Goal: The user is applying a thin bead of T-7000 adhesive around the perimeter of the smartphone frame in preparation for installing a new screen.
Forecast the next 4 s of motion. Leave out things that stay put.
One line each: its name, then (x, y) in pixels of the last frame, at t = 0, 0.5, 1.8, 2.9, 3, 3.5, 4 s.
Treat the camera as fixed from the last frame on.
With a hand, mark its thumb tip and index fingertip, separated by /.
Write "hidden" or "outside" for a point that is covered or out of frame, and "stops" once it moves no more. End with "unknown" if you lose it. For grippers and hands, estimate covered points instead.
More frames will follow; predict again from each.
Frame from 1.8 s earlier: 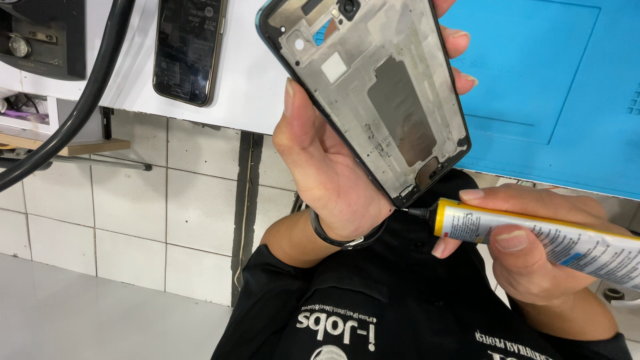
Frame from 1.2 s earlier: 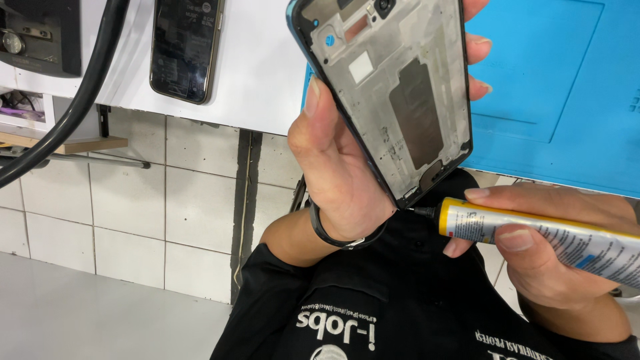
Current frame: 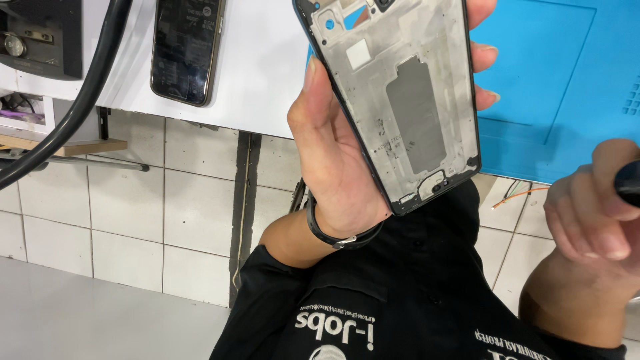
blue-edged smartphone frame: (394, 92) (401, 104) (561, 234) (568, 224) (567, 225) (565, 223) (552, 216)
yellow and silver adhesive tube: (630, 183) (636, 180) outside outside outside outside outside
left hand: (316, 67)/(418, 14) (320, 79)/(443, 30) (525, 324)/(561, 107) (542, 326)/(565, 107) (544, 327)/(566, 107) (540, 326)/(564, 106) (532, 312)/(549, 104)
right hand: outside/(632, 202) outside/(613, 207) outside outside outside outside outside

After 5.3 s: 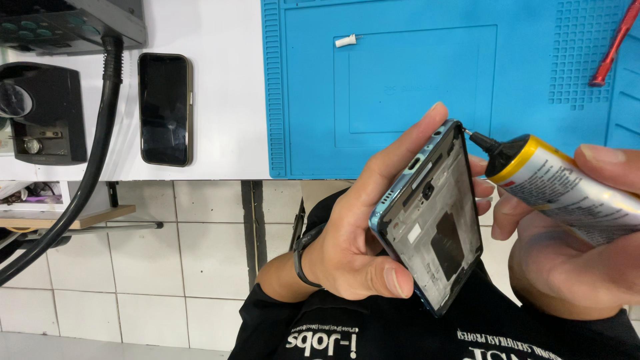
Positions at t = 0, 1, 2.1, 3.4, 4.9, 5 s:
blue-edged smartphone frame: (432, 216) (426, 213) (421, 209) (415, 205) (410, 199) (411, 201)
yellow and silver adhesive tube: (577, 197) (575, 202) (569, 204) (564, 210) stops
left hand: (403, 289)/(436, 123) (392, 286)/(427, 119) (386, 286)/(418, 112) (378, 271)/(406, 105) (374, 276)/(397, 98) (375, 276)/(401, 99)
right hand: outside/(581, 161) outside/(577, 171) outside/(566, 169) (610, 239)/(561, 163) (569, 249)/(560, 172) (561, 251)/(558, 173)

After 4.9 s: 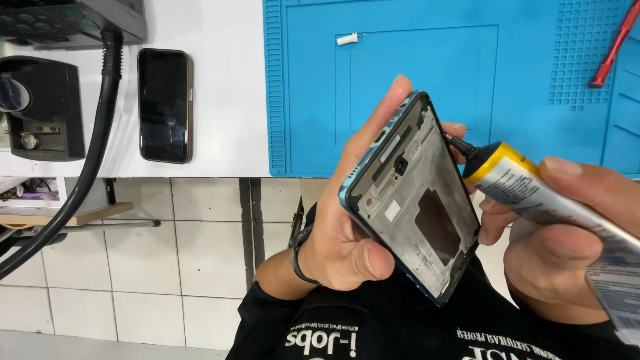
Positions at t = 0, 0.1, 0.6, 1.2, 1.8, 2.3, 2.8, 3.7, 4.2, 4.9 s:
blue-edged smartphone frame: (414, 198) (414, 199) (417, 200) (415, 199) (414, 200) (412, 199) (411, 197) (407, 182) (426, 194) (428, 202)
yellow and silver adhesive tube: (565, 215) (564, 214) (567, 211) (565, 211) (564, 211) (565, 211) (563, 212) (618, 146) (589, 173) (581, 187)
left hand: (379, 274)/(400, 97) (380, 274)/(404, 98) (383, 272)/(407, 100) (380, 271)/(404, 100) (380, 273)/(407, 99) (376, 270)/(404, 99) (375, 266)/(400, 95) (361, 208)/(388, 76) (394, 238)/(403, 103) (401, 263)/(416, 114)
right hand: (571, 249)/(561, 173) (562, 251)/(559, 174) (574, 224)/(565, 169) (571, 231)/(568, 171) (569, 229)/(572, 168) (575, 230)/(568, 173) (557, 227)/(564, 171) outside/(617, 119) (612, 192)/(583, 143) (611, 204)/(548, 154)

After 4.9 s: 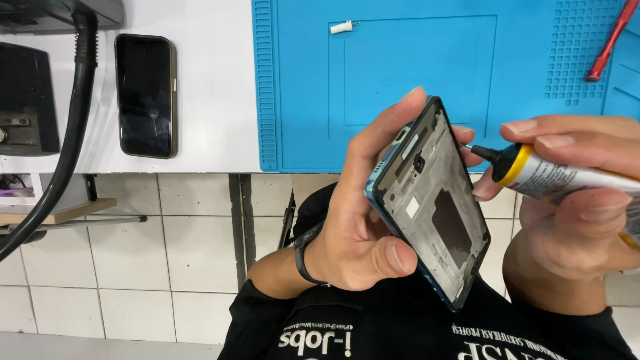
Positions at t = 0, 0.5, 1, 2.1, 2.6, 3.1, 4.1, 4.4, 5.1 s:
yellow and silver adhesive tube: (585, 185) (585, 180) (580, 178) (592, 200) (586, 202) (583, 203) (579, 212) (579, 211) (571, 208)
left hand: (404, 270)/(416, 107) (406, 271)/(417, 108) (404, 268)/(417, 108) (401, 255)/(407, 98) (402, 257)/(409, 99) (403, 259)/(411, 100) (402, 258)/(404, 99) (401, 259)/(403, 97) (398, 260)/(396, 97)
right hand: (618, 204)/(550, 150) (605, 196)/(547, 148) (600, 187)/(541, 149) (588, 204)/(556, 153) (566, 202)/(542, 155) (562, 195)/(539, 158) (545, 201)/(529, 166) (549, 203)/(529, 168) (510, 207)/(533, 148)

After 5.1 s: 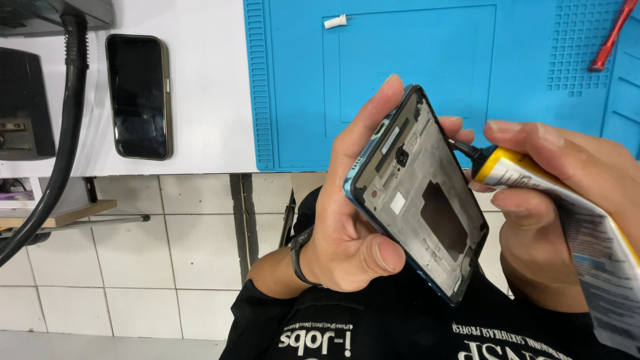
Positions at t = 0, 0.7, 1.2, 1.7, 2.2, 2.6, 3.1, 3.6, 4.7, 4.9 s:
blue-edged smartphone frame: (419, 195) (425, 200) (423, 200) (424, 201) (421, 199) (417, 197) (409, 195) (402, 192) stops
yellow and silver adhesive tube: (572, 207) (582, 212) (581, 216) (582, 217) (582, 218) (579, 219) (577, 221) (575, 226) stops
left hand: (390, 267)/(390, 94) (396, 270)/(404, 100) (395, 272)/(399, 98) (396, 274)/(401, 97) (392, 271)/(395, 95) (385, 268)/(390, 94) (375, 267)/(376, 90) (368, 268)/(363, 85) stops
right hand: (509, 207)/(533, 145) (545, 196)/(529, 157) (545, 201)/(526, 160) (544, 204)/(528, 159) (533, 209)/(523, 160) (538, 206)/(523, 164) (526, 212)/(515, 167) (529, 212)/(515, 172) stops

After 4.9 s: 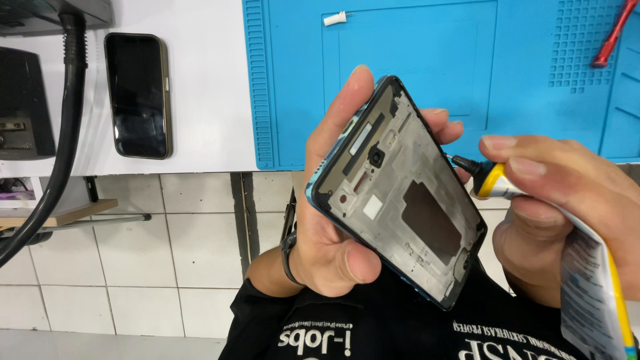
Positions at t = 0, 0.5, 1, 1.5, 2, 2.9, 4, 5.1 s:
blue-edged smartphone frame: (399, 193) (391, 190) (386, 187) (383, 185) (380, 185) (361, 179) (348, 177) (343, 178)
yellow and silver adhesive tube: (577, 225) (574, 228) (573, 230) (572, 229) (571, 233) (568, 236) (579, 242) (569, 246)
left hand: (364, 272)/(364, 84) (354, 268)/(349, 82) (349, 266)/(339, 80) (342, 265)/(334, 78) (338, 266)/(328, 76) (312, 257)/(298, 70) (298, 266)/(276, 69) (299, 266)/(269, 70)
right hand: (528, 212)/(512, 170) (524, 217)/(512, 170) (524, 214)/(511, 172) (522, 220)/(507, 172) (519, 222)/(505, 176) (520, 217)/(503, 180) (529, 226)/(514, 189) (522, 233)/(497, 192)

